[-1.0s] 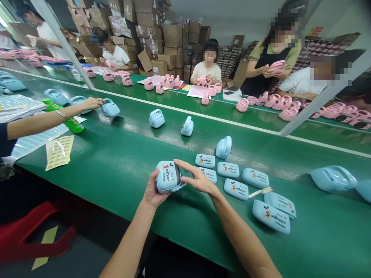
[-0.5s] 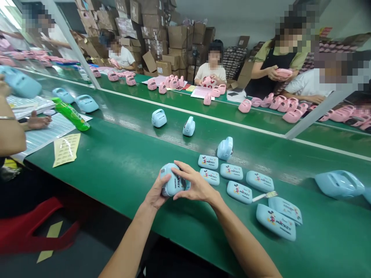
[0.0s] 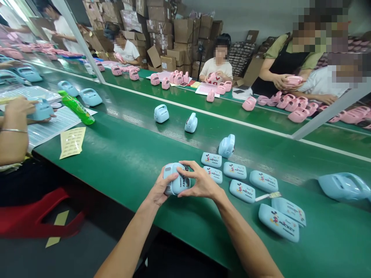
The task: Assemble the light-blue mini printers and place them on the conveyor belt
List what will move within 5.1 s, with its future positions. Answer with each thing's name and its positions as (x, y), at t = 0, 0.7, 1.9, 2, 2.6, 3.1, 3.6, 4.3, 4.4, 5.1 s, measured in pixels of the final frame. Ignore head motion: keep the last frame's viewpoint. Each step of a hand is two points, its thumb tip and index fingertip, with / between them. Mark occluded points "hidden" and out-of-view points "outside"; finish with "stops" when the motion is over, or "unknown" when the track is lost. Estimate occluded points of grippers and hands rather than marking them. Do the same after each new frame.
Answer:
light-blue mini printer: (176, 178) (171, 164) (171, 167) (179, 163) (244, 141) (244, 138) stops
light-blue mini printer: (227, 146) (227, 146) (227, 146) (227, 146) (227, 146) (227, 146) (190, 155) (176, 165) (175, 165) (170, 171)
light-blue Mickey cover: (213, 175) (213, 175) (213, 175) (213, 175) (213, 175) (213, 175) (213, 175) (209, 171) (207, 169) (175, 168)
left hand: (178, 173)/(174, 165) (166, 165)/(163, 158) (155, 150)/(167, 155) (153, 151)/(164, 153) (175, 166)/(173, 165) (174, 166)/(174, 166) (168, 156)/(175, 155) (156, 159)/(164, 155) (160, 160)/(164, 155) (175, 166)/(170, 159)
right hand: (178, 199)/(174, 169) (181, 168)/(180, 158) (185, 151)/(182, 159) (193, 146)/(191, 154) (246, 136)/(246, 141) (219, 137)/(210, 133) (196, 143)/(197, 144) (205, 177)/(207, 167) (203, 171)/(204, 165) (177, 175)/(181, 160)

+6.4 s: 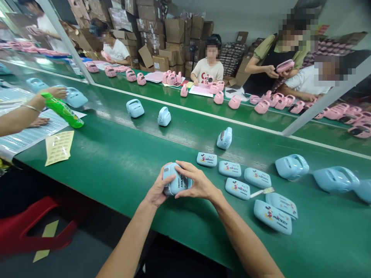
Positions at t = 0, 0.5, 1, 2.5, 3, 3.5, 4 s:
light-blue mini printer: (176, 179) (176, 181) (176, 182) (178, 173) (183, 169) (192, 166) (233, 137)
light-blue Mickey cover: (177, 178) (177, 180) (177, 181) (178, 181) (182, 174) (190, 171) hidden
left hand: (175, 175)/(172, 164) (179, 177)/(173, 167) (177, 175)/(172, 169) (164, 161)/(172, 165) (170, 162)/(176, 160) (173, 158)/(178, 160) (183, 174)/(184, 172)
right hand: (175, 202)/(171, 167) (178, 202)/(173, 172) (175, 204)/(171, 171) (189, 161)/(183, 168) (197, 154)/(186, 162) (201, 155)/(198, 158) (234, 138)/(233, 136)

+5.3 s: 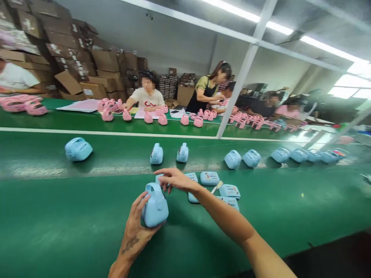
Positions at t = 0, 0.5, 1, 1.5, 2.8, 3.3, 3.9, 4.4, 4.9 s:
light-blue mini printer: (155, 205) (126, 216) (125, 217) (123, 219) (117, 216) (123, 227) (136, 218) stops
light-blue Mickey cover: (161, 179) (162, 183) (161, 183) (161, 184) (174, 183) (170, 202) (187, 189) (180, 189) (184, 193)
black mesh pad: hidden hidden hidden hidden (163, 191) (163, 191) (163, 191) (162, 179) (173, 196)
left hand: (159, 221)/(148, 198) (121, 220)/(118, 208) (119, 220)/(116, 211) (118, 220)/(117, 209) (122, 221)/(113, 210) (108, 250)/(102, 238) (158, 191)/(150, 183) (163, 189)/(150, 180) (178, 205)/(176, 200)
right hand: (162, 172)/(161, 168) (167, 191)/(163, 178) (168, 188)/(164, 180) (169, 191)/(165, 182) (181, 179)/(172, 178) (177, 203)/(166, 194) (188, 191)/(173, 185) (180, 187)/(170, 186) (181, 188)/(170, 189)

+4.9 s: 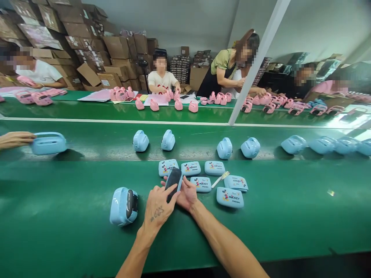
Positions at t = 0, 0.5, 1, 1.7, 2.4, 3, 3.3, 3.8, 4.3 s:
light-blue mini printer: (124, 206) (124, 206) (124, 206) (124, 206) (124, 206) (106, 204) (107, 211) (106, 214) (112, 214)
light-blue Mickey cover: (179, 182) (175, 183) (175, 183) (175, 182) (174, 188) (158, 187) (125, 203) (126, 205) (131, 208)
black mesh pad: (173, 183) (173, 182) (174, 182) (175, 181) (174, 187) (158, 187) hidden hidden hidden
left hand: (177, 192)/(176, 186) (178, 199)/(179, 186) (176, 203)/(177, 189) (176, 203)/(179, 190) (128, 226)/(112, 195) (100, 202)/(113, 192) (113, 199)/(124, 195) (121, 203)/(125, 197) (127, 201)/(133, 192)
right hand: (181, 175)/(170, 176) (184, 173)/(170, 176) (184, 173)/(171, 175) (185, 173)/(171, 175) (174, 190)/(170, 179) (162, 182)/(153, 182) (126, 206)/(128, 187) (126, 227)/(122, 197) (130, 235)/(125, 197)

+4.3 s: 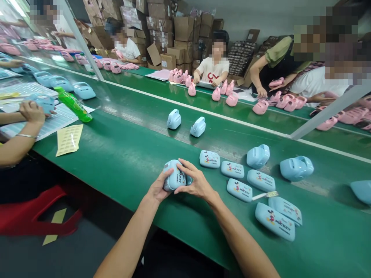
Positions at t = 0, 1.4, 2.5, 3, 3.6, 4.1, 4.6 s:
light-blue mini printer: (176, 175) (175, 178) (176, 164) (176, 169) (173, 167) (209, 130) (204, 127)
light-blue mini printer: (258, 156) (258, 156) (258, 156) (258, 156) (258, 156) (258, 156) (230, 146)
light-blue Mickey cover: (176, 175) (174, 178) (176, 164) (175, 175) (172, 174) hidden hidden
left hand: (174, 169)/(176, 163) (175, 174)/(172, 164) (171, 169)/(164, 157) (165, 160)/(170, 165) (158, 153)/(167, 158) (171, 165)/(170, 163) (170, 163)/(170, 162)
right hand: (174, 196)/(174, 165) (175, 200)/(173, 167) (184, 170)/(182, 161) (182, 164)/(180, 165) (178, 158)/(179, 160) (209, 124)/(210, 127) (230, 133)/(236, 129)

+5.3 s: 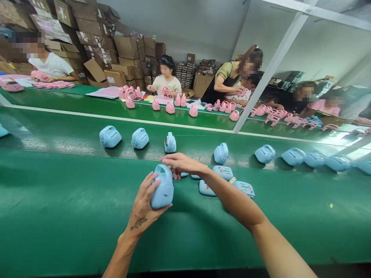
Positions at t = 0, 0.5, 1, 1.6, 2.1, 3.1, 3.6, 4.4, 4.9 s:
light-blue mini printer: (162, 188) (138, 198) (138, 199) (138, 200) (140, 197) (146, 199) (147, 195) (147, 203) (148, 202)
light-blue Mickey cover: (182, 174) (177, 170) (177, 170) (169, 182) (141, 194) (149, 199) (143, 195) (149, 203) (151, 201)
left hand: (170, 203)/(158, 180) (117, 205)/(130, 188) (123, 204)/(129, 189) (135, 196)/(130, 189) (137, 189)/(140, 187) (150, 193)/(146, 186) (140, 189)/(149, 184) (151, 197)/(144, 190) (153, 196)/(145, 188)
right hand: (164, 164)/(161, 162) (182, 180)/(178, 166) (182, 177)/(179, 167) (165, 186)/(167, 180) (157, 186)/(154, 180) (155, 219)/(148, 185) (160, 188)/(157, 169) (155, 226)/(143, 193) (158, 223)/(146, 191)

